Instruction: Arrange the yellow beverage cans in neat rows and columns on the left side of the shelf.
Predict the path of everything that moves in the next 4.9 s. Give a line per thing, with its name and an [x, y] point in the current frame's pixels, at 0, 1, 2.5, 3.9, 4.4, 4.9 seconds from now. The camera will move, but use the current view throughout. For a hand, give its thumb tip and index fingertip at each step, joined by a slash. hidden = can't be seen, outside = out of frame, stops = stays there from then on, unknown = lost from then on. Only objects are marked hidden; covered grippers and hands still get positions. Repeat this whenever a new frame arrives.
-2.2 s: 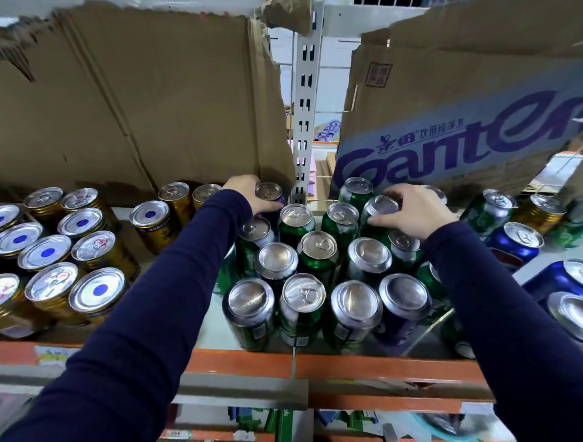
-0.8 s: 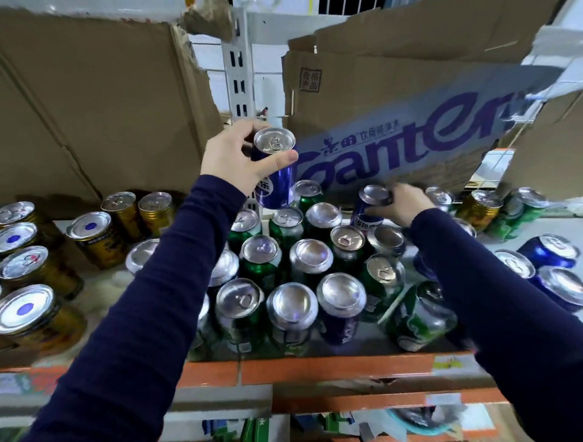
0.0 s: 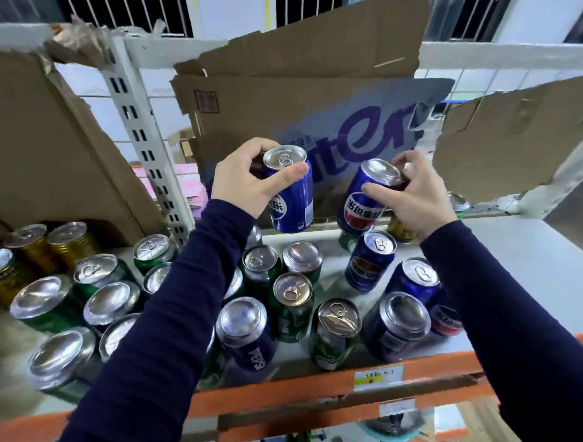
blue Pepsi can: [289, 189] [419, 246] stops
blue Pepsi can: [369, 197] [499, 235] [484, 245] stops
green Sprite can: [349, 240] [349, 240] [374, 177] [103, 213] [134, 233] [134, 232]
green Sprite can: [456, 206] [456, 206] [466, 160] [187, 226] stops
left hand: [304, 164]/[285, 158] [448, 243]/[419, 227] [400, 158]/[361, 154] [113, 201]/[96, 189] [142, 223]/[126, 226] [280, 190]/[272, 183]
right hand: [362, 187]/[390, 165] [488, 236]/[486, 206] [458, 156]/[466, 133] [173, 222]/[187, 202] [188, 205]/[192, 194] [336, 182]/[333, 175]

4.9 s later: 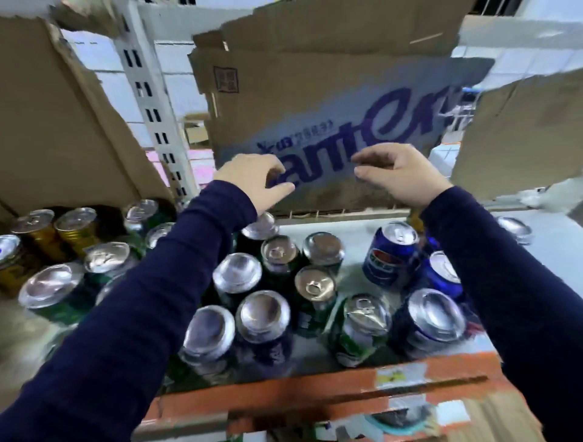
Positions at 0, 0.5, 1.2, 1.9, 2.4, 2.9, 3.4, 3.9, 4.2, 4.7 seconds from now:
yellow beverage can: [416, 220] [416, 220] [436, 192] [258, 283] outside outside outside outside outside outside
left hand: [299, 179]/[289, 171] [392, 205]/[383, 196] [395, 219]/[377, 216] [129, 379]/[120, 336] outside outside outside outside outside outside
right hand: [359, 171]/[356, 164] [442, 192]/[443, 175] [439, 190]/[452, 169] [242, 293]/[253, 239] outside outside outside outside outside outside

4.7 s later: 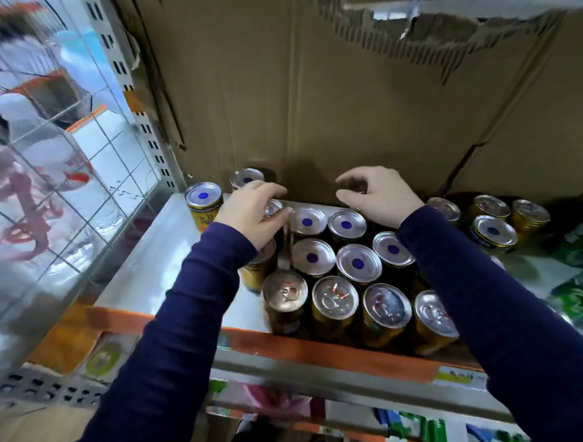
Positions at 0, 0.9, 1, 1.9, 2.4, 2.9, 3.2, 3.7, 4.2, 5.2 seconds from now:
yellow beverage can: [205, 205] [207, 206] [214, 203] [228, 195] [249, 185] [248, 185] [244, 177] stops
yellow beverage can: [248, 180] [262, 193] [266, 196] [292, 185] [289, 187] [280, 184] stops
yellow beverage can: [271, 211] [271, 211] [271, 211] [271, 211] [271, 211] [271, 211] [271, 211] [251, 217] [231, 214] [241, 208]
yellow beverage can: [307, 226] [307, 226] [307, 226] [307, 226] [307, 226] [307, 226] [307, 226] [297, 217] [281, 224] [277, 209]
left hand: [291, 208]/[283, 190] [224, 229]/[208, 201] [223, 227]/[209, 200] [243, 187]/[228, 172] [259, 183]/[242, 167] [253, 181]/[241, 166] [254, 182]/[240, 171] [266, 212]/[247, 204] [240, 210]/[232, 188] [246, 211]/[234, 187]
right hand: [337, 192]/[335, 181] [257, 188]/[280, 177] [261, 196]/[285, 195] [272, 190]/[282, 171] [275, 187]/[292, 171] [267, 184]/[286, 162] [273, 186]/[287, 175] [278, 209]/[288, 200] [265, 235]/[280, 212] [265, 217]/[279, 180]

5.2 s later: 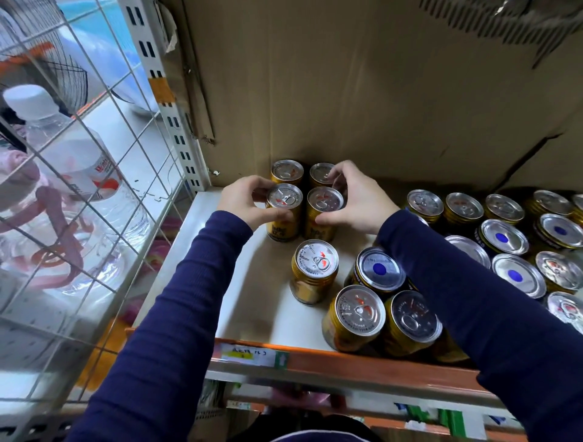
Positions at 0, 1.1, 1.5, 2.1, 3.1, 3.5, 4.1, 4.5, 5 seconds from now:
yellow beverage can: [313, 271] [301, 260] [270, 246] [277, 245] [298, 256] stops
yellow beverage can: [353, 318] [343, 308] [325, 252] [321, 246] [338, 255] stops
yellow beverage can: [377, 272] [377, 272] [377, 272] [377, 272] [367, 272] [314, 296] [308, 292] [308, 296] [304, 294]
yellow beverage can: [410, 324] [410, 324] [410, 324] [410, 324] [408, 327] [412, 331] [396, 191] [374, 184] [367, 201]
left hand: [293, 215]/[274, 187] [315, 268]/[305, 225] [283, 250]/[270, 214] [284, 251]/[276, 215] [387, 288]/[377, 244] [333, 313]/[322, 260] [327, 319]/[325, 261] [332, 327]/[319, 264] [325, 344]/[314, 282]
right hand: [314, 221]/[326, 180] [340, 328]/[338, 280] [329, 264]/[311, 221] [316, 252]/[322, 215] [400, 356]/[404, 288] [402, 342]/[398, 287] [382, 176]/[386, 148] [362, 177]/[366, 145] [362, 194]/[368, 171]

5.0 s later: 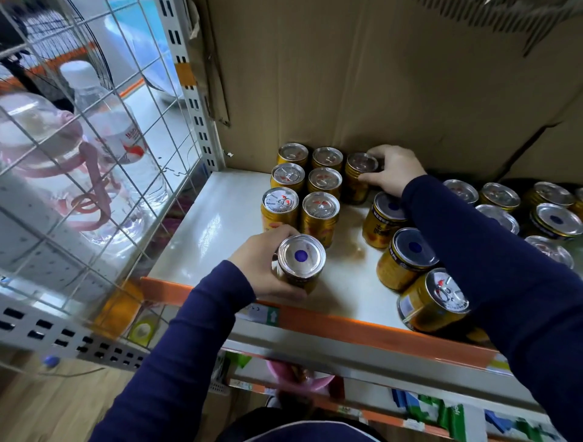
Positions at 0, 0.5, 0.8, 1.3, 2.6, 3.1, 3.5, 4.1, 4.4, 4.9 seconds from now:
yellow beverage can: [299, 262] [301, 266] [342, 232] [371, 160] [370, 201] [360, 203] [362, 200] [362, 194] stops
yellow beverage can: [359, 176] [362, 163] stops
yellow beverage can: [406, 259] [406, 259] [406, 259] [406, 259] [406, 259] [406, 259] [406, 259] [406, 259] [412, 258] [326, 266]
yellow beverage can: [384, 220] [384, 220] [384, 220] [384, 220] [384, 220] [384, 220] [384, 220] [384, 220] [384, 220] [395, 228]
left hand: [309, 298]/[306, 246] [311, 296]/[315, 241] [351, 259]/[357, 199] [378, 176]/[385, 130] [373, 206]/[379, 173] [373, 205]/[354, 174] [380, 200]/[348, 174] [403, 219]/[386, 193] [416, 274]/[410, 227] [326, 279]/[320, 234]
right hand: [359, 175]/[368, 154] [393, 196]/[391, 180] [412, 205]/[412, 189] [415, 207]/[415, 194] [417, 206]/[416, 191] [417, 207]/[415, 194] [418, 207]/[416, 192] [435, 194]/[430, 184] [436, 196]/[430, 186] [384, 239]/[385, 199]

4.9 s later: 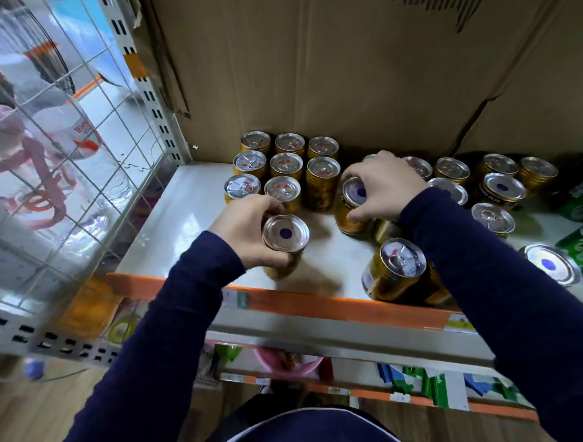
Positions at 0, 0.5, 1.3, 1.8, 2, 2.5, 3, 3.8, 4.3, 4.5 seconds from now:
yellow beverage can: [284, 244] [243, 244] [243, 248] [251, 251] [251, 252] [248, 252] [229, 232] [242, 245] stops
yellow beverage can: [353, 205] [295, 263] [315, 234] [316, 211] [317, 209] [319, 209] [322, 204] stops
yellow beverage can: [394, 269] [394, 269] [394, 269] [394, 269] [394, 269] [394, 269] [394, 269] [394, 269] [348, 259] [309, 253]
yellow beverage can: [438, 289] [438, 289] [438, 289] [438, 289] [438, 289] [438, 289] [438, 289] [438, 289] [452, 289] [404, 275]
left hand: [285, 256]/[280, 215] [255, 274]/[242, 226] [262, 265]/[249, 211] [274, 272]/[254, 225] [274, 272]/[254, 225] [269, 264]/[253, 224] [252, 235]/[219, 215] [375, 265]/[358, 232] [378, 261]/[336, 228] [336, 254]/[292, 225]
right hand: [342, 216]/[343, 178] [293, 294]/[296, 235] [310, 244]/[320, 195] [311, 217]/[329, 178] [312, 215]/[330, 175] [311, 219]/[330, 174] [333, 221]/[336, 207] [454, 276]/[464, 248] [421, 291]/[423, 241] [376, 271]/[389, 229]

